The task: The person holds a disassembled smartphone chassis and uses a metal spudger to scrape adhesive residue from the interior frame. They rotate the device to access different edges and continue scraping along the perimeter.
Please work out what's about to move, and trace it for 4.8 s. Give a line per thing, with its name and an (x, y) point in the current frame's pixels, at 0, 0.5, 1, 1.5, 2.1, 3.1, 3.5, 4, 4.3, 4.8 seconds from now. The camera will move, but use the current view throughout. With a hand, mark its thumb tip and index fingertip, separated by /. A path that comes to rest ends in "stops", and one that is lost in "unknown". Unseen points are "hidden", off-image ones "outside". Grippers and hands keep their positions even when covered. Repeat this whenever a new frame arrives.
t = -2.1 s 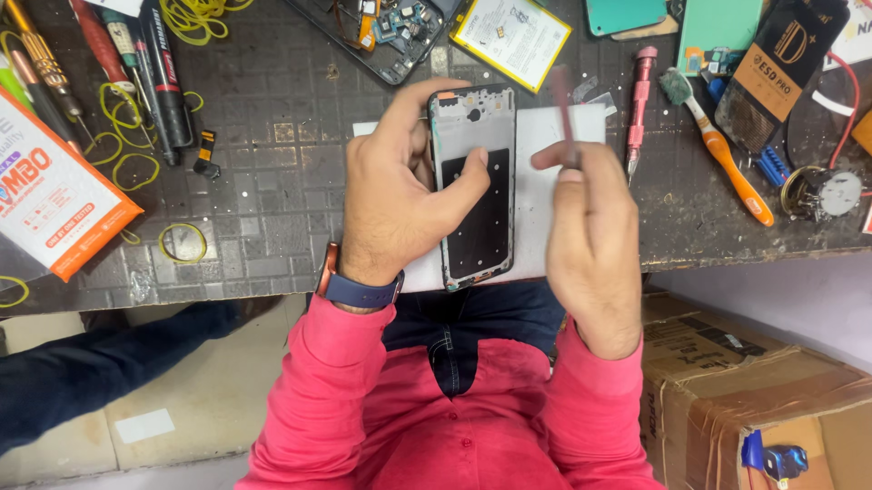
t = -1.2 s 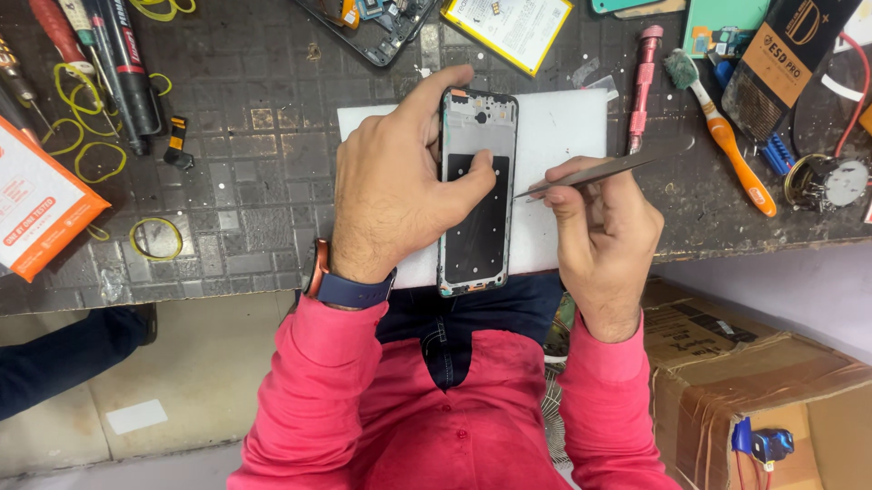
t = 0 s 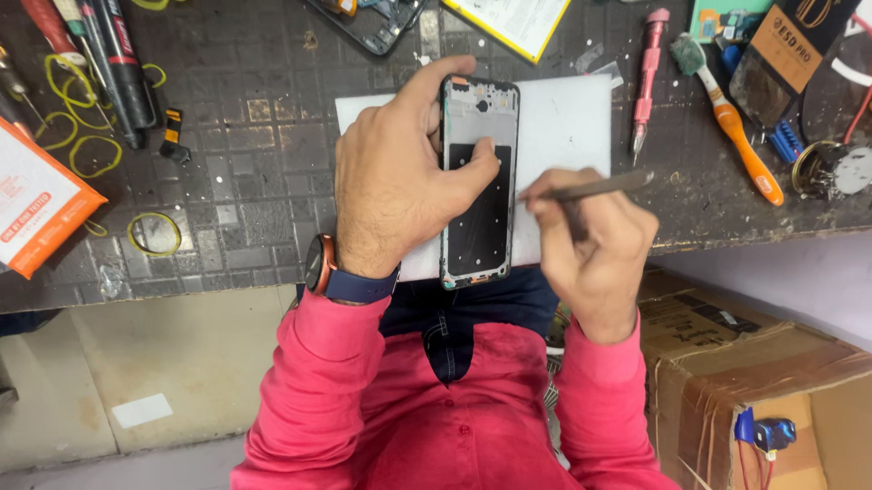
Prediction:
smartphone chassis: (480, 181) (475, 184) (480, 191) (472, 193) (488, 182) (470, 166) (486, 171) (484, 177) stops
metal tweezers: (589, 188) (667, 155) (620, 58) (641, 54) (701, 60) (647, 244) (702, 239) (743, 197) (680, 195) (658, 205)
white foam pad: (476, 178) (476, 178) (476, 178) (476, 178) (488, 162) (483, 186) stops
left hand: (489, 146)/(470, 59) (486, 144)/(470, 67) (486, 155)/(473, 66) (488, 154)/(465, 33) (544, 171)/(557, 131) (516, 150)/(486, 129) (536, 156)/(532, 133) (535, 163)/(514, 134) (532, 161)/(505, 136) (527, 163)/(511, 137)
right hand: (543, 193)/(540, 189) (580, 152)/(600, 138) (567, 78)/(563, 84) (595, 74)/(590, 78) (685, 76)/(643, 73) (594, 213)/(607, 168) (679, 217)/(695, 160) (699, 179)/(684, 186) (632, 189)/(644, 185) (619, 192)/(626, 185)

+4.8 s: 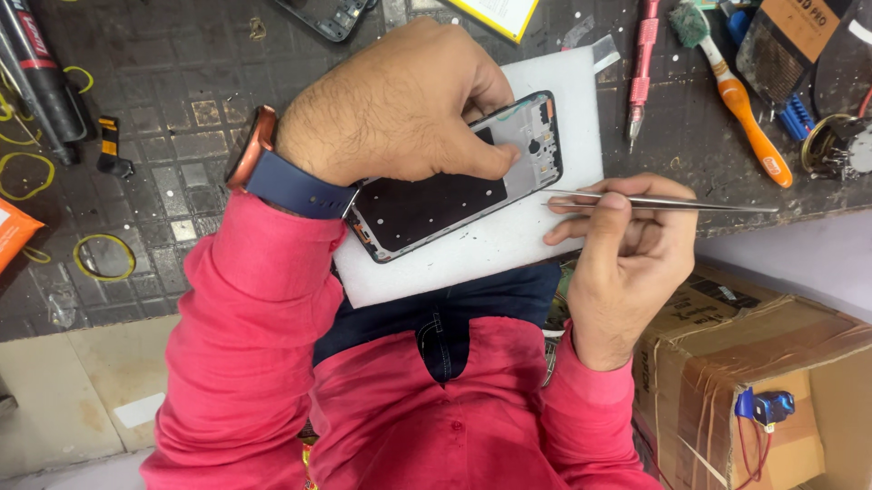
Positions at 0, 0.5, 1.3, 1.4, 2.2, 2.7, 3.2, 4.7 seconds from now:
metal tweezers: (658, 203) (666, 198) (659, 202) (657, 201) (654, 200) (655, 213) (648, 221) (832, 185)
left hand: (508, 159)/(490, 127) (509, 160)/(491, 128) (508, 158)/(483, 128) (506, 157)/(484, 126) (507, 157)/(483, 126) (507, 165)/(476, 134) (504, 166)/(468, 138) (516, 156)/(484, 128)
right hand: (614, 188)/(622, 179) (618, 184)/(624, 178) (614, 184)/(617, 179) (611, 185)/(617, 179) (608, 182)/(614, 179) (611, 190)/(622, 184) (627, 196)/(618, 190) (843, 185)/(818, 191)

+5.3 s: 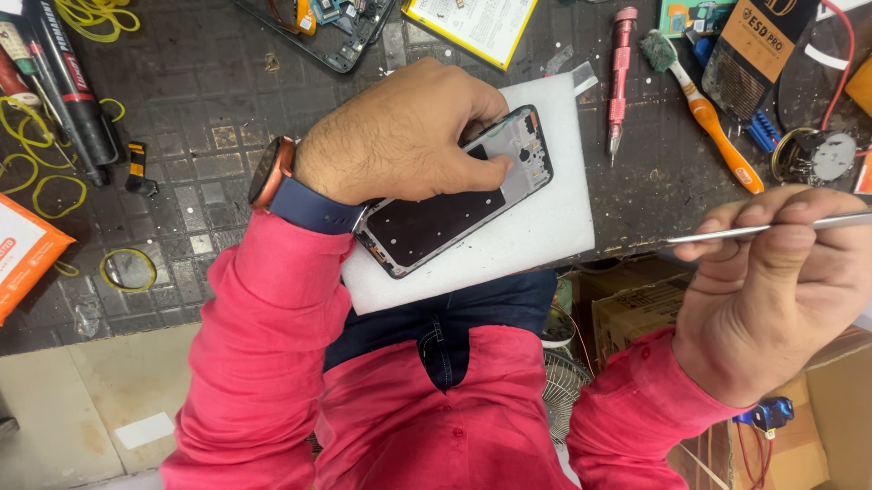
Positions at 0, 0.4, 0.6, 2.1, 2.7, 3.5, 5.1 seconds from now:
smartphone chassis: (455, 192) (454, 191) (454, 192) (457, 195) (455, 195) (453, 195) (417, 229)
metal tweezers: (774, 229) (760, 229) (760, 232) hidden (794, 69) (794, 69) hidden
metal tweezers: hidden hidden hidden hidden (727, 210) (643, 243) hidden
white foam pad: (458, 193) (458, 193) (458, 193) (458, 193) (458, 193) (458, 193) (767, 88)
black and tan ESD Pro packet: (756, 44) (756, 44) (756, 44) (788, 29) (715, 39) stops
left hand: (505, 167)/(475, 147) (503, 166)/(473, 146) (504, 169)/(476, 145) (506, 173)/(480, 149) (504, 174)/(476, 147) (504, 174)/(479, 146) (441, 198)/(504, 117)
right hand: (785, 233)/(775, 238) (783, 236)/(772, 232) (787, 238)/(775, 224) (817, 128)/(807, 131) (828, 236)/(797, 227) (652, 251)/(664, 233) (852, 224)/(816, 204)

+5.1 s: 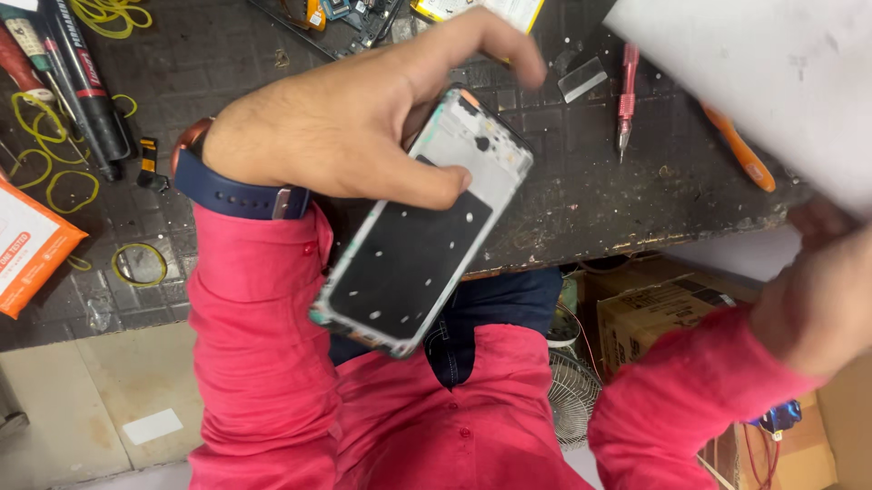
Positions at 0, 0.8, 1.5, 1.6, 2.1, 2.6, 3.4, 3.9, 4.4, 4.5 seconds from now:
smartphone chassis: (424, 222) (441, 192) (449, 238) (452, 257) (442, 261) (447, 257) (459, 213) (443, 204) stops
metal tweezers: hidden hidden (636, 195) (627, 199) (610, 190) (603, 167) (628, 185) (639, 204) (632, 205) (633, 202)
white foam pad: (777, 82) (802, 22) stops
left hand: (448, 191)/(511, 110) (452, 146)/(453, 81) (469, 180)/(457, 121) (476, 195)/(462, 136) (459, 194)/(444, 139) (469, 184)/(453, 135) (500, 194)/(495, 131) (487, 198)/(538, 112) (479, 201)/(530, 132) (479, 199)/(531, 131)

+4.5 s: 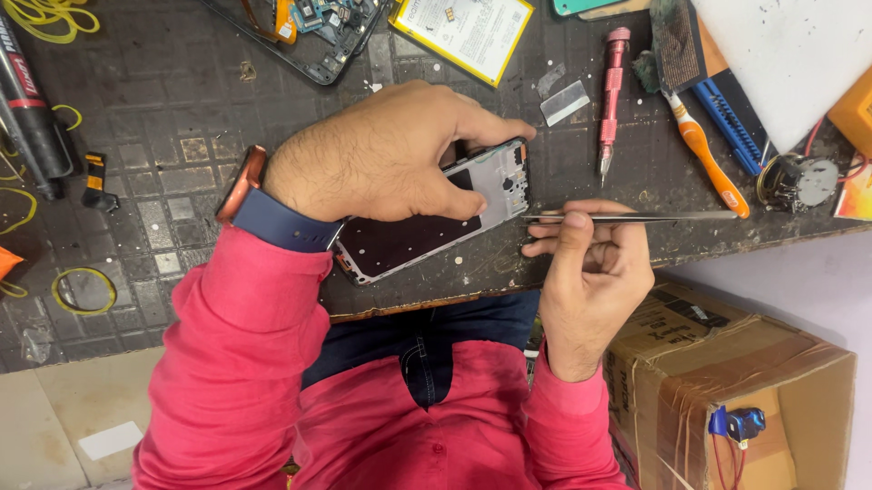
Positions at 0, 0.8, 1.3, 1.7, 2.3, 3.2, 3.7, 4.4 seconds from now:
metal tweezers: (629, 216) (627, 213) (624, 210) (622, 212) (610, 206) (611, 217) (611, 212) (594, 237)
right hand: (576, 206)/(574, 203) (572, 204)/(568, 202) (563, 204)/(558, 204) (567, 204)/(561, 205) (555, 203)/(548, 204) (551, 211)/(544, 209) (547, 210)/(535, 210) (546, 234)/(519, 228)

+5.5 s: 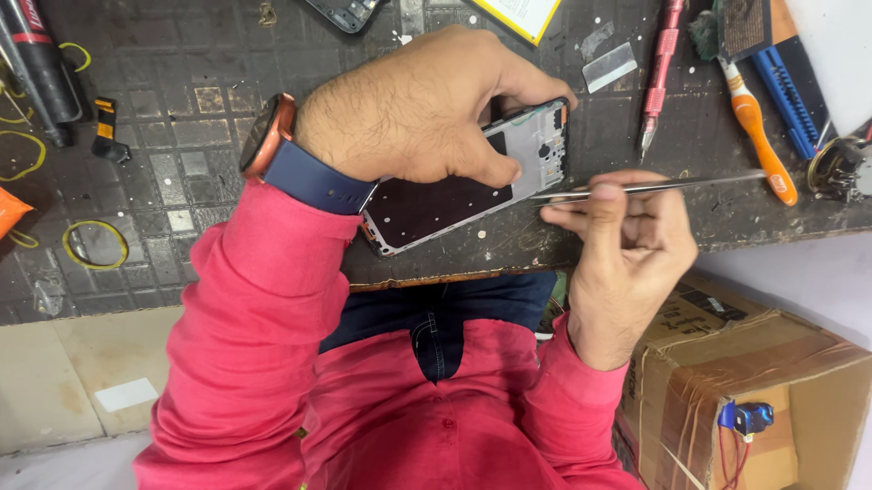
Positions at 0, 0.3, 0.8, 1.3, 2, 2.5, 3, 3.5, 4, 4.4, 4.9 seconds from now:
metal tweezers: (647, 185) (642, 186) (640, 206) (641, 205) (625, 207) (632, 208) (621, 204) (643, 213) (636, 202) (640, 211) (636, 199)
left hand: (506, 181)/(557, 131) (506, 180)/(563, 128) (506, 182)/(563, 133) (500, 180)/(548, 138) (500, 178)/(546, 133) (498, 177)/(544, 136) (498, 178)/(545, 136) (496, 177)/(533, 142) (496, 177)/(531, 145) (498, 177)/(535, 143) (495, 179)/(537, 141)
right hand: (610, 177)/(603, 179) (598, 179)/(591, 180) (591, 193)/(587, 191) (593, 191)/(590, 190) (575, 193)/(573, 192) (583, 191)/(581, 193) (569, 193)/(566, 192) (592, 194)/(591, 193) (582, 187)/(580, 189) (583, 191)/(582, 190) (578, 186)/(575, 189)

